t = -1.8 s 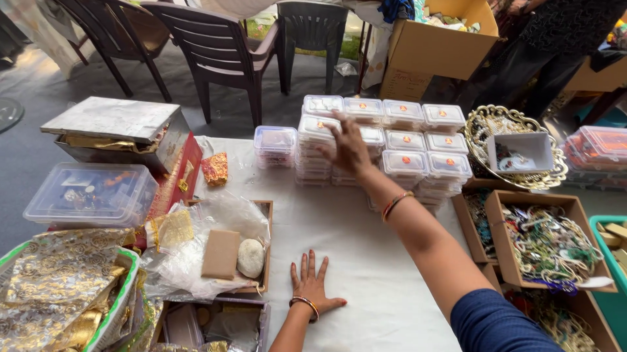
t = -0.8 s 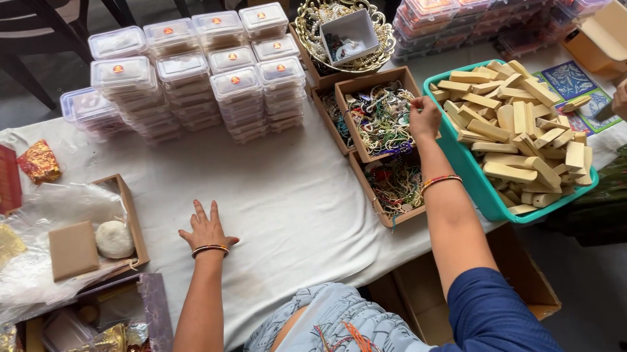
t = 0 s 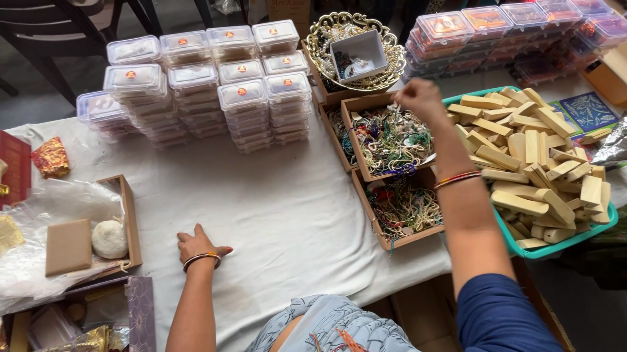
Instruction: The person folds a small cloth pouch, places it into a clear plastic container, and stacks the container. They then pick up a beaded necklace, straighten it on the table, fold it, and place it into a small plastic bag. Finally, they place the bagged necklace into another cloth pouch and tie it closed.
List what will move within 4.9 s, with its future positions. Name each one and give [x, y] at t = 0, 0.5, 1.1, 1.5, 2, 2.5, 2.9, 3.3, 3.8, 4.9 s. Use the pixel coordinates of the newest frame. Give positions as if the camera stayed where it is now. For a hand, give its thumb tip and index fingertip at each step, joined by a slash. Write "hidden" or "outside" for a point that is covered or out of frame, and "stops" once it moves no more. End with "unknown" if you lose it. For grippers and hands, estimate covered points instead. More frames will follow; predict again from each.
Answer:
white beaded necklace: [394, 103] [270, 183] [251, 220] [259, 230] [258, 226] [257, 224] [271, 234] [260, 228] stops
left hand: [233, 250]/[196, 227] [227, 247]/[196, 226] [258, 247]/[249, 225] [251, 250]/[240, 231] [250, 258]/[237, 230] [243, 252]/[238, 234] [266, 253]/[263, 233] [242, 248]/[235, 231] [238, 246]/[233, 234] [258, 238]/[252, 222]
right hand: [392, 102]/[399, 101] [296, 153]/[298, 156] [271, 230]/[269, 212] [272, 234]/[277, 221] [276, 236]/[274, 210] [255, 260]/[260, 250] [283, 236]/[287, 230] [285, 227]/[287, 210] [277, 235]/[283, 208] [276, 223]/[277, 223]

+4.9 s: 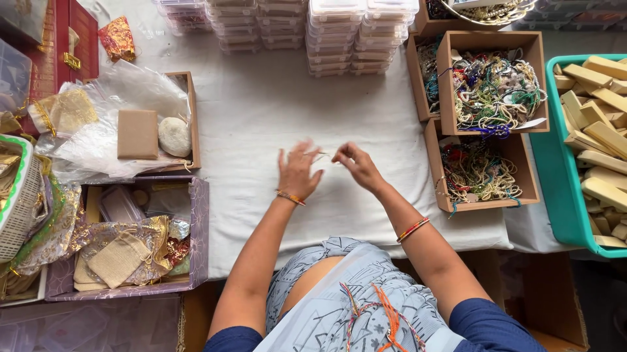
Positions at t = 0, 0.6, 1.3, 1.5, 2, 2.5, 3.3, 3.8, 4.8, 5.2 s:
white beaded necklace: [324, 154] [317, 160] [315, 161] [314, 164] [324, 163] [313, 165] [310, 163] [336, 147] [326, 149] [291, 161]
white beaded strand with open ends: hidden hidden hidden hidden hidden hidden [556, 42] [380, 127] [356, 160] [344, 147]
left hand: [318, 168]/[315, 150] [286, 155]/[283, 155] [289, 161]/[283, 164] [291, 160]/[289, 159] [311, 155]/[306, 162] [287, 153]/[295, 159] [291, 157]/[296, 159] [336, 156]/[350, 152] [307, 149]/[306, 158] [283, 149]/[285, 150]
right hand: [339, 157]/[340, 156] [350, 160]/[352, 164] [338, 183]/[339, 155] [349, 170]/[357, 149] [339, 162]/[336, 161] [407, 116]/[407, 112] outside [421, 66]/[412, 72] [355, 147]/[348, 138] [299, 169]/[300, 140]

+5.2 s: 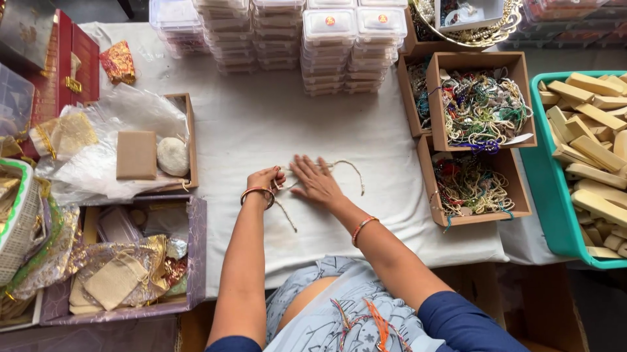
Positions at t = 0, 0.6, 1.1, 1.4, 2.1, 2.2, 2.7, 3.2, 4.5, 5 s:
white beaded necklace: [286, 178] [312, 161] [315, 170] [315, 166] [315, 156] [314, 153] [335, 175] [314, 158] [322, 178] [310, 170]
white beaded strand with open ends: [338, 164] [365, 176] [338, 188] [332, 216] [334, 206] [325, 184] [339, 178] [328, 185] [325, 180] [311, 171]
left hand: [278, 167]/[280, 168] [314, 155]/[308, 151] [291, 166]/[298, 183] [328, 176]/[323, 181] [315, 154]/[327, 155] [317, 155]/[324, 150] [332, 174]/[341, 182] [320, 166]/[317, 163] [323, 169]/[324, 170] [320, 168]/[315, 174]
right hand: [294, 187]/[295, 158] [311, 173]/[307, 163] [341, 160]/[338, 164] [322, 197]/[313, 167] [335, 175]/[335, 176] [324, 186]/[324, 184] [345, 168]/[347, 164] [332, 183]/[330, 177] [333, 169]/[332, 168] [323, 192]/[320, 191]

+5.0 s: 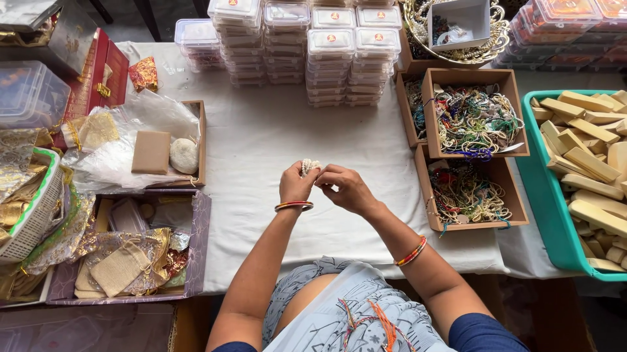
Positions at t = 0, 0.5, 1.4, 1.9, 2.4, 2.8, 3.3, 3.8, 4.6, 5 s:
white beaded necklace: [310, 167] [325, 172] [312, 168] [321, 170] [318, 175] [327, 180] [319, 182] [323, 191] [310, 177] [300, 179]
white beaded strand with open ends: [311, 168] [325, 174] [313, 169] [321, 170] [318, 175] [327, 180] [319, 182] [323, 191] [310, 177] [300, 179]
left hand: [319, 167]/[314, 173] [319, 171]/[328, 171] [319, 166]/[319, 171] [330, 185]/[324, 177] [329, 185]/[325, 175] [334, 191]/[331, 186] [338, 197]/[327, 188] [324, 195]/[320, 184] [306, 189]/[296, 174] [291, 182]/[287, 176]
right hand: [320, 187]/[317, 185] [329, 172]/[331, 165] [317, 184]/[317, 178] [332, 164]/[323, 165] [329, 166]/[320, 168] [332, 167]/[322, 174] [327, 173]/[317, 177] [321, 174]/[312, 177] [318, 165]/[308, 164] [311, 170]/[301, 168]

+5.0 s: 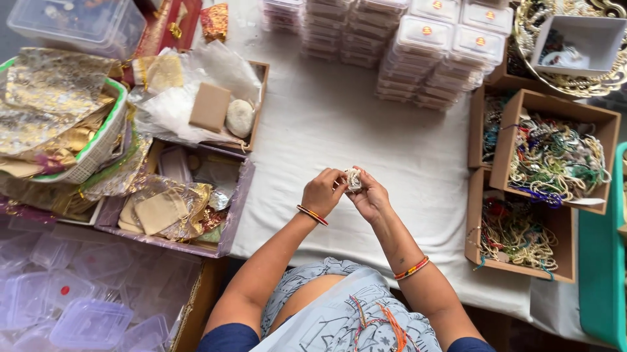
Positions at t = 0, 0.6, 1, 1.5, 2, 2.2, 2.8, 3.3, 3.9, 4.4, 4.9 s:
white beaded necklace: [353, 179] [352, 180] [355, 181] [371, 198] [374, 208] [379, 198] [376, 208] [383, 184] [387, 196] [371, 170] [377, 183]
white beaded strand with open ends: [353, 179] [352, 180] [355, 181] [371, 198] [374, 208] [379, 198] [376, 208] [383, 184] [387, 196] [371, 170] [377, 183]
small clear plastic bag: hidden hidden [148, 36] [339, 157] [347, 182] [377, 166] [370, 179] [380, 179] [380, 179] [374, 162] [388, 156]
left hand: [344, 181]/[341, 174] [153, 107]/[140, 99] [166, 71]/[162, 74] [335, 177]/[344, 170] [387, 186]/[382, 182] [393, 202]/[388, 182] [365, 179]/[370, 174] [366, 187]/[378, 171] [372, 181]/[352, 142] [344, 169]/[346, 152] [367, 177]/[369, 167]
right hand: [365, 171]/[354, 166] [364, 172]/[353, 170] [367, 174]/[356, 171] [383, 189]/[371, 185] [383, 195]/[375, 195] [389, 195]/[385, 193] [385, 199]/[377, 196] [414, 175]/[392, 182] [394, 175]/[396, 171] [410, 162]/[412, 155] [422, 170]/[430, 140]

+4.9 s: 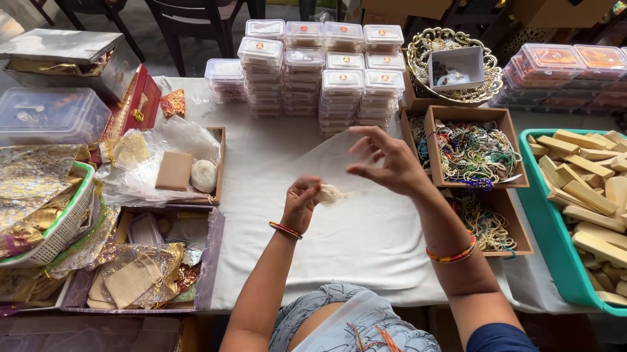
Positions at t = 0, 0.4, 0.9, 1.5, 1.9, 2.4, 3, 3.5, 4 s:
white beaded necklace: [328, 194] [326, 184] [321, 180] [316, 170] [329, 174] [337, 200] [335, 182] [342, 197] [345, 193]
white beaded strand with open ends: [328, 194] [326, 184] [321, 180] [316, 170] [329, 174] [337, 200] [335, 182] [342, 197] [345, 193]
small clear plastic bag: [331, 168] [338, 161] [343, 164] [347, 163] [350, 161] [339, 171] [338, 169] [344, 174] [349, 167]
left hand: [318, 190]/[319, 181] [317, 175]/[317, 167] [314, 166]/[317, 162] [299, 173]/[309, 164] [329, 177]/[320, 178] [338, 187]/[331, 175] [329, 178]/[332, 178] [345, 198]/[346, 186] [341, 183]/[343, 182]
right hand: [350, 164]/[349, 140] [366, 163]/[362, 151] [376, 161]/[373, 156] [392, 163]/[381, 154] [382, 155]/[384, 152] [341, 173]/[337, 163] [347, 172]/[346, 176] [352, 167]/[353, 167] [356, 173]/[353, 169]

